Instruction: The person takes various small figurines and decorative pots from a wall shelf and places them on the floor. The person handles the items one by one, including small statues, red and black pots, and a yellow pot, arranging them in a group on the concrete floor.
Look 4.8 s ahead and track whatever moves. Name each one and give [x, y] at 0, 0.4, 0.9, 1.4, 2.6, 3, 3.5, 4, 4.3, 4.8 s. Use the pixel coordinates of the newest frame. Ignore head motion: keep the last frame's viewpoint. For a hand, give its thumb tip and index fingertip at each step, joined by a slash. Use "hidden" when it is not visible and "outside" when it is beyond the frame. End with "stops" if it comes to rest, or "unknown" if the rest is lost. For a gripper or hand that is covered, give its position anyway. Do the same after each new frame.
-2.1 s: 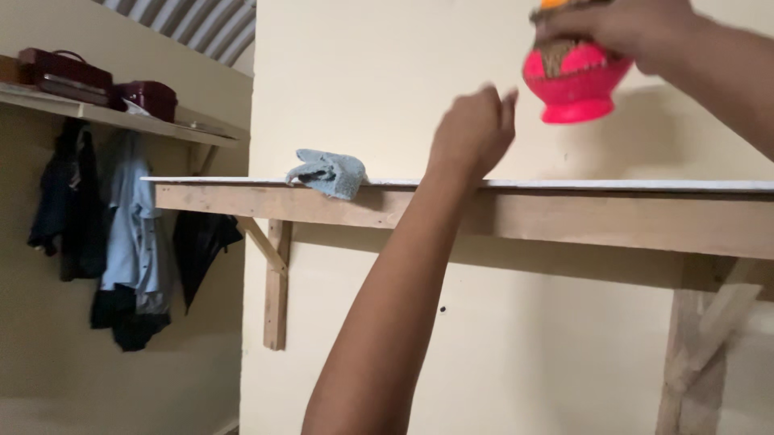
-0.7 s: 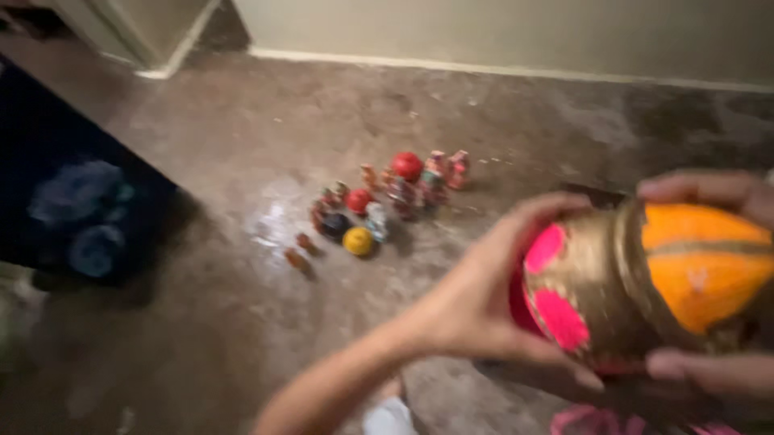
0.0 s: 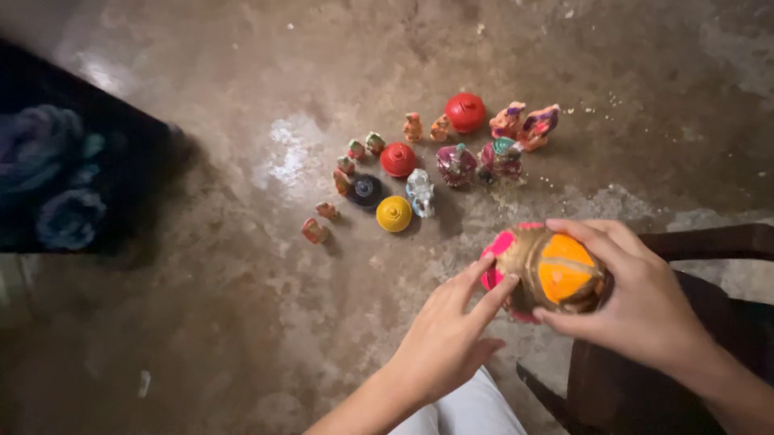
pink and gold decorative pot with orange top: [544, 272] [490, 207] [466, 205] [464, 208] hidden hidden hidden hidden hidden hidden
left hand: [498, 347]/[516, 272] [466, 255]/[478, 221] [445, 254]/[457, 233] [442, 253]/[454, 232] unknown
right hand: [544, 311]/[554, 222] [485, 224]/[497, 181] [460, 217]/[472, 189] [455, 218]/[473, 192] unknown

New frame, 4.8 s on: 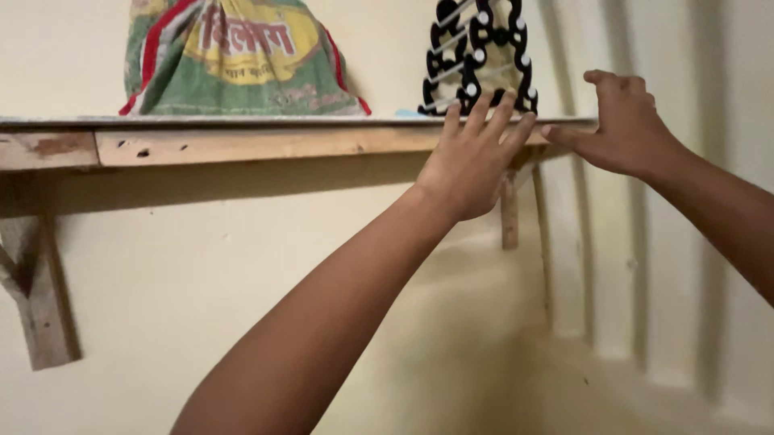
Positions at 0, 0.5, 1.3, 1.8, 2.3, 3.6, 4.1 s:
black plastic rack with white rods: [479, 56] [479, 56] [519, 63] [516, 66] [568, 63] outside outside
left hand: [498, 180]/[528, 112] [509, 94]/[492, 39] [467, 99]/[448, 72] [462, 108]/[456, 81] [486, 74]/[485, 45] unknown
right hand: [551, 139]/[597, 74] [556, 72]/[586, 34] [509, 86]/[534, 79] [508, 85]/[520, 91] [555, 53]/[569, 53] outside outside

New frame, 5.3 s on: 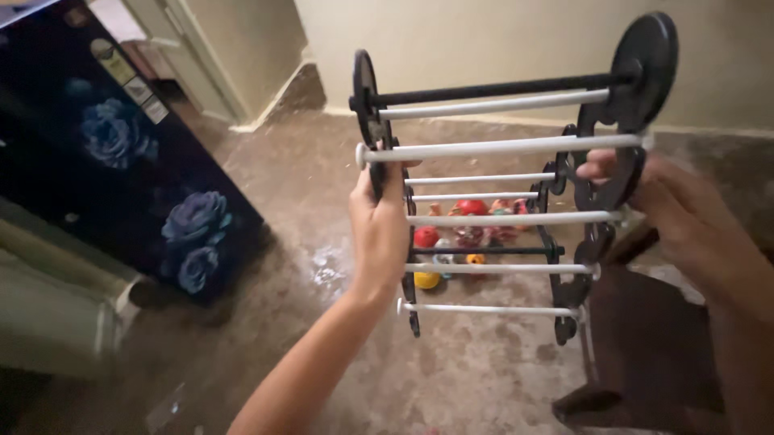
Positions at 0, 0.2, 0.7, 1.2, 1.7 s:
black plastic rack with white rods: [498, 193] [461, 169] [413, 156] [346, 225] [333, 301]
left hand: [394, 162]/[413, 169] [379, 156]/[377, 145] [360, 172]/[335, 163] [321, 254]/[303, 249] [332, 336]/[323, 336]
right hand: [644, 166]/[608, 161] [559, 144]/[536, 146] [463, 137]/[449, 127] [382, 204]/[371, 198] [360, 278]/[350, 274]

